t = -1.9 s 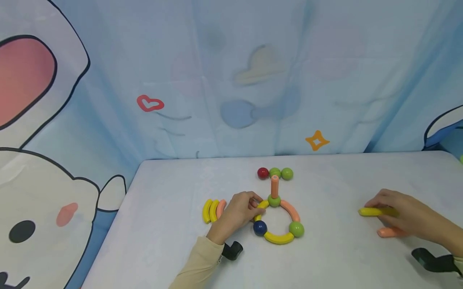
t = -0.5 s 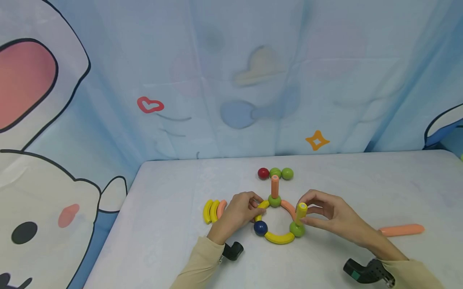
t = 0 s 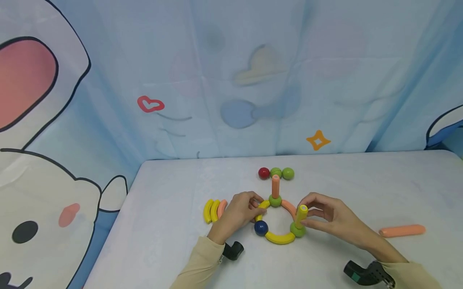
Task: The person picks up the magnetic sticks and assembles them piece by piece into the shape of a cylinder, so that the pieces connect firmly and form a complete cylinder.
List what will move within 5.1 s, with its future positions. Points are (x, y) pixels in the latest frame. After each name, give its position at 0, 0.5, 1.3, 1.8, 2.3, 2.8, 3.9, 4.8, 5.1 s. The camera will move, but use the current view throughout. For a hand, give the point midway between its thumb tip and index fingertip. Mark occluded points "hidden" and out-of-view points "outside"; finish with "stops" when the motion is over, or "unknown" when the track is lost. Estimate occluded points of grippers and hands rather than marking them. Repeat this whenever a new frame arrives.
orange straight magnetic stick: (402, 231) (402, 231) (402, 231) (402, 231) (403, 233) (397, 229) (279, 181) (258, 214) (258, 214)
right hand: (309, 213) (310, 214) (338, 210) (402, 225) (402, 230) (401, 227) (288, 184) (268, 213) (267, 213)

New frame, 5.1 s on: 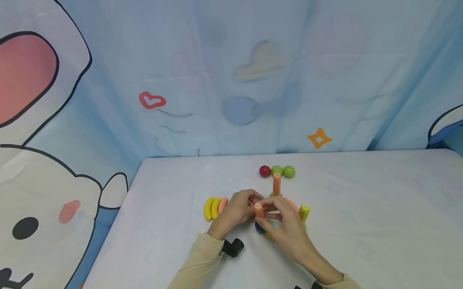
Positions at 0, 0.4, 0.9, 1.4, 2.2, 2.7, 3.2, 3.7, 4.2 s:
green magnetic ball: (289, 172) (289, 172) (289, 172) (289, 172) (293, 177) (304, 180) (298, 163) (278, 169) (278, 171)
right hand: (269, 211) (269, 213) (274, 213) (322, 174) (300, 176) (309, 180) (305, 166) (285, 171) (285, 173)

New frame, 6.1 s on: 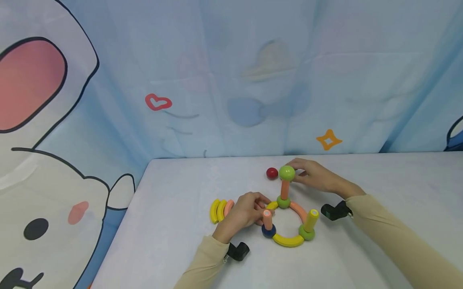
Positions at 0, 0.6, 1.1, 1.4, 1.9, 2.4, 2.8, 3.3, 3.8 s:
green magnetic ball: hidden (317, 190) (330, 190) (328, 191) (323, 189) (319, 205) stops
right hand: (295, 175) (319, 188) (333, 192) (332, 191) (327, 191) (324, 209) (323, 213) (325, 210) (321, 206)

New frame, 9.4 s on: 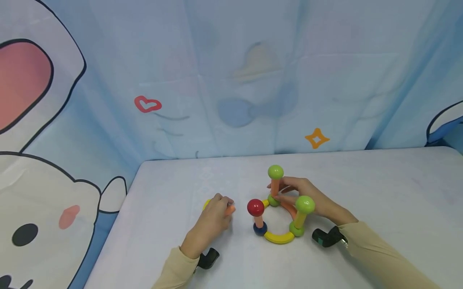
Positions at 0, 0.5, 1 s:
right hand: (283, 192) (285, 193) (303, 166)

